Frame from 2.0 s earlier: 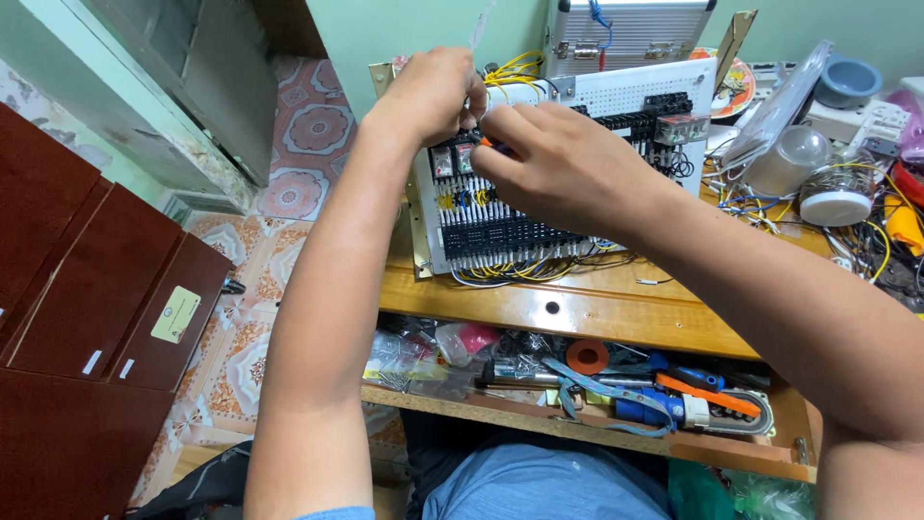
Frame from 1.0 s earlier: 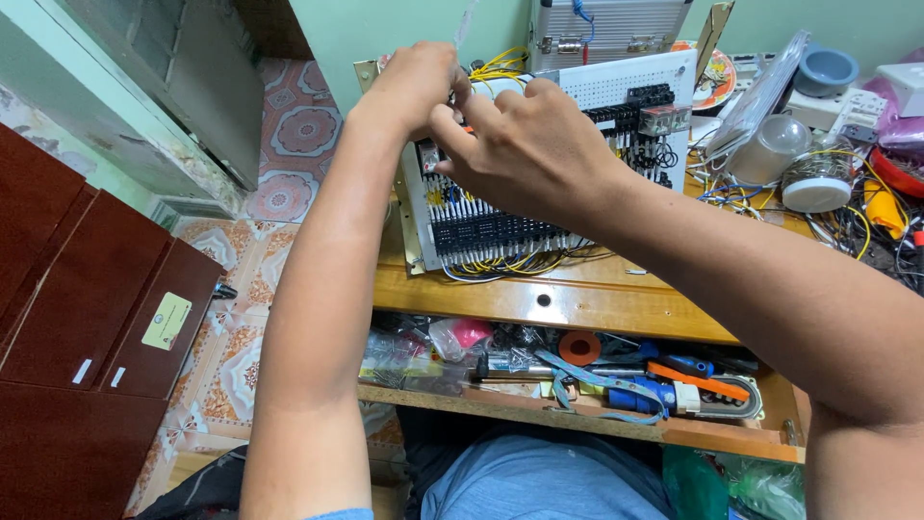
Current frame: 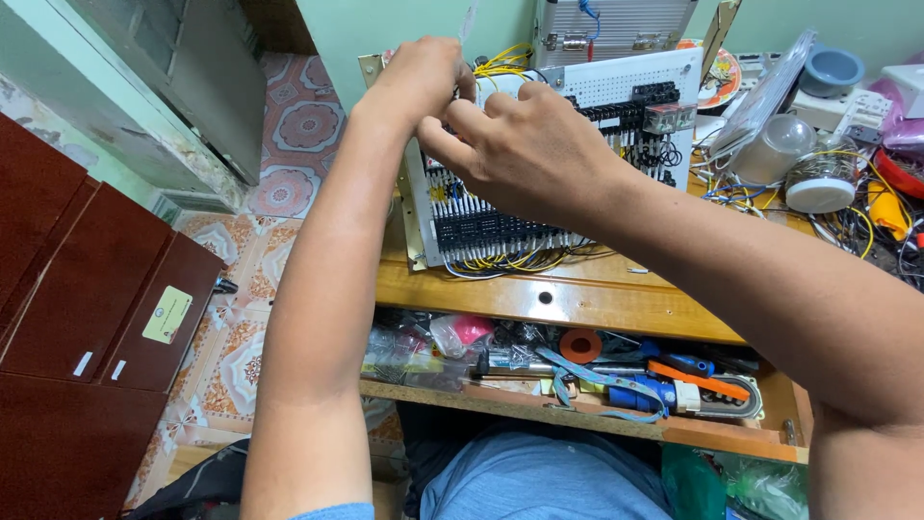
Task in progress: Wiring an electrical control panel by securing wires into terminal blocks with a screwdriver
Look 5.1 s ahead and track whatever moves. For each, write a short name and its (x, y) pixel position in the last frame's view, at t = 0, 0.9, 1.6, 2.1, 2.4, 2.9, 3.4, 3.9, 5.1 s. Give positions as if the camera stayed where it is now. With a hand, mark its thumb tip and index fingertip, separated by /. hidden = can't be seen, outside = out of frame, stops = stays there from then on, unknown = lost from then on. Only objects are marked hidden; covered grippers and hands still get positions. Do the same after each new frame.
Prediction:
orange and blue screwdriver: (499, 141) (564, 170) (710, 257) (689, 276) (685, 276) (682, 280) stops
left hand: (445, 108)/(468, 106) (457, 113)/(449, 86) (454, 107)/(441, 100) (451, 103)/(440, 91) (455, 99)/(446, 91) (441, 92)/(442, 96) (445, 90)/(452, 87) (451, 89)/(458, 95) (453, 96)/(456, 97)
right hand: (464, 143)/(442, 125) (556, 174)/(584, 152) (741, 246)/(743, 249) (721, 264)/(720, 271) (718, 265)/(718, 271) (710, 268)/(710, 274) stops

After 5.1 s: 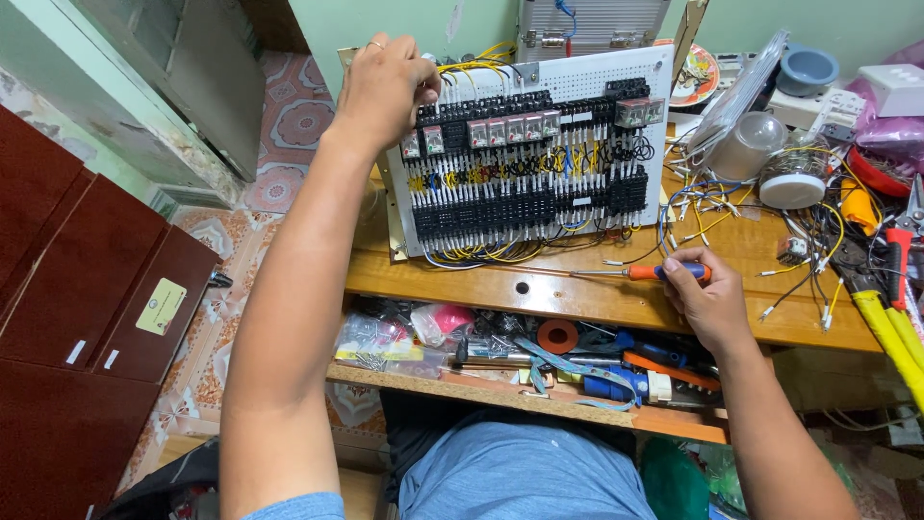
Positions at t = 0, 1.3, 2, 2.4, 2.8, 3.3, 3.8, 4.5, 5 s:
orange and blue screwdriver: (642, 272) (640, 273) (666, 270) (834, 279) (874, 231) (728, 228) (815, 249) hidden hidden
long yellow wire with white ends: hidden hidden (713, 224) (713, 224) (713, 224) (705, 215) (750, 205) (813, 166) (802, 162)
left hand: (426, 89)/(429, 90) (417, 84)/(425, 91) (545, 314)/(538, 279) (543, 359)/(541, 346) (549, 363)/(548, 356) (547, 363)/(545, 358) stops
right hand: (667, 262)/(670, 267) (665, 264)/(666, 269) (693, 257)/(688, 258) (873, 220)/(847, 235) (835, 229)/(842, 227) (713, 244)/(717, 225) (783, 242)/(778, 234) outside unknown

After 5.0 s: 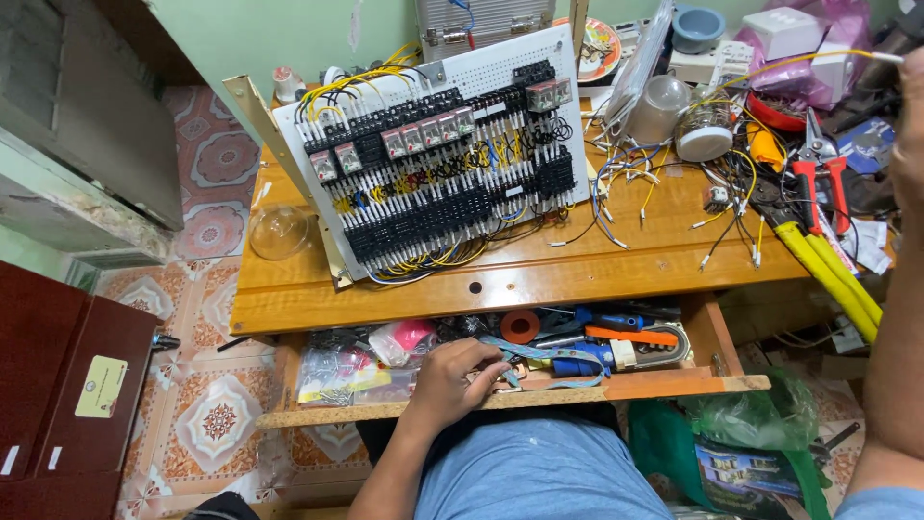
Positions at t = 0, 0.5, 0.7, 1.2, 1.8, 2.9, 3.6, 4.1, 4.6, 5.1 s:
orange and blue screwdriver: hidden hidden (748, 95) (657, 175) (711, 178) (551, 248) (555, 249) (548, 251) (551, 251) (549, 270)
long yellow wire with white ends: (696, 118) (691, 115) (681, 115) (651, 127) stops
short yellow wire with white ends: hidden hidden hidden hidden (654, 168) (477, 195) (482, 201) (484, 205) (486, 204) (490, 219)
left hand: (507, 366)/(499, 360) (506, 369)/(500, 361) (507, 369)/(500, 361) (508, 370)/(500, 362) (506, 365)/(500, 354) (498, 222)/(499, 220) (509, 231)/(508, 230) (507, 232)/(509, 234) (507, 231)/(507, 231) (506, 225)/(507, 225)

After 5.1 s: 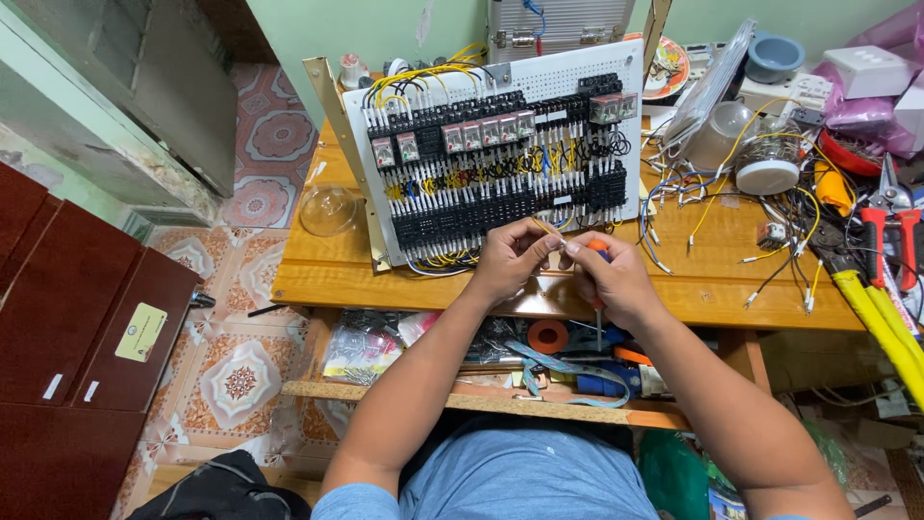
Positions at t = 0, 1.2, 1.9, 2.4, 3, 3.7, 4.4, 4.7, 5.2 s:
short yellow wire with white ends: (543, 222) (527, 223) (528, 220) (530, 220) (528, 220) (505, 210) (370, 76) stops
left hand: (558, 231)/(559, 231) (552, 233)/(563, 234) (557, 235)/(559, 236) (560, 241)/(560, 237) (559, 240)/(559, 236) (535, 213)/(533, 215) (386, 92)/(385, 92) (385, 98)/(383, 96) (383, 99)/(384, 101)
right hand: (567, 245)/(565, 251) (561, 254)/(561, 252) (562, 255)/(562, 251) (561, 254)/(562, 250) (560, 252)/(562, 248) (568, 245)/(567, 242) (552, 259)/(554, 267) stops

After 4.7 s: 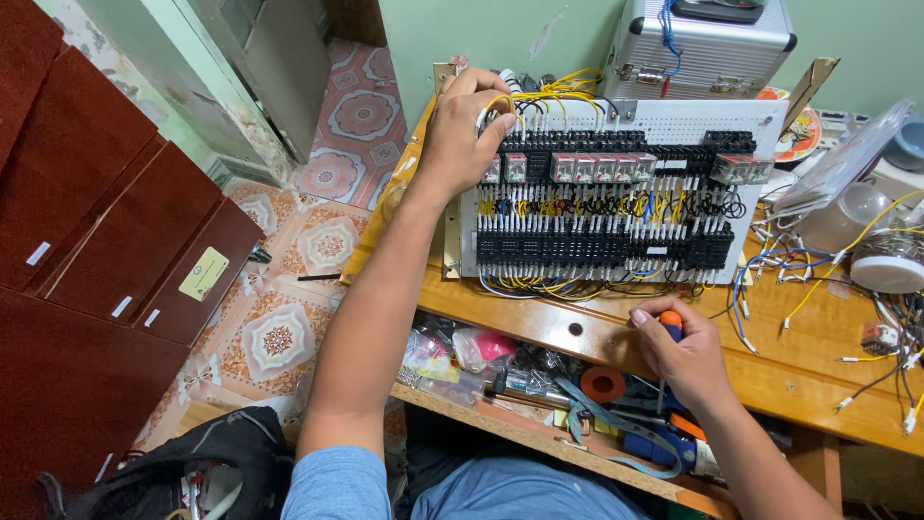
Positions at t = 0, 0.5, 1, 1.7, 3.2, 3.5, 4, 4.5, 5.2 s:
orange and blue screwdriver: (668, 338) (670, 337) (670, 331) (651, 333) (501, 156) (509, 153) (508, 159) (515, 164) (569, 163)
right hand: (636, 314)/(636, 324) (637, 314)/(637, 324) (632, 319)/(635, 325) (622, 354)/(621, 326) (495, 182)/(486, 168) (497, 169)/(491, 153) (502, 180)/(495, 169) (495, 177)/(497, 166) (549, 137)/(542, 131)

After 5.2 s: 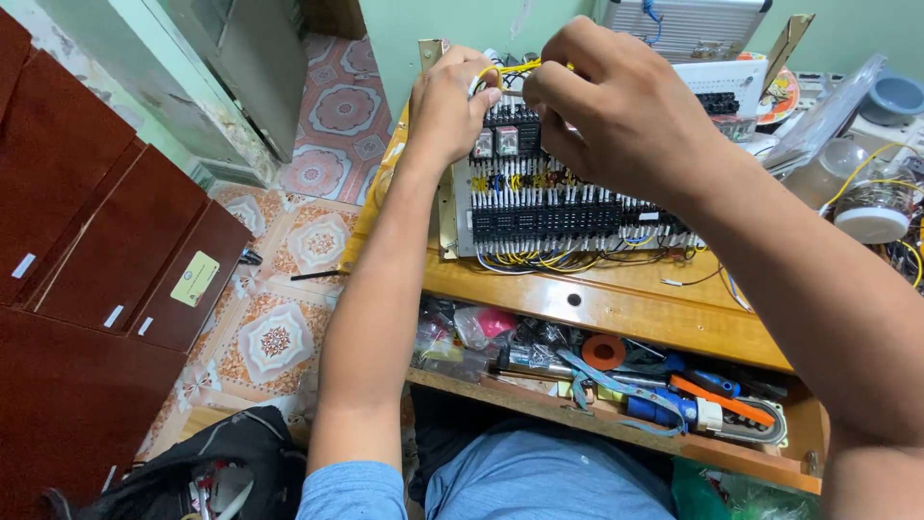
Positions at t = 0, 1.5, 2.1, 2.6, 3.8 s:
orange and blue screwdriver: (569, 124) (507, 123) (501, 122) hidden (566, 79)
right hand: (548, 100)/(541, 93) (498, 135)/(494, 107) (504, 133)/(493, 113) (494, 142)/(492, 116) (540, 95)/(543, 75)

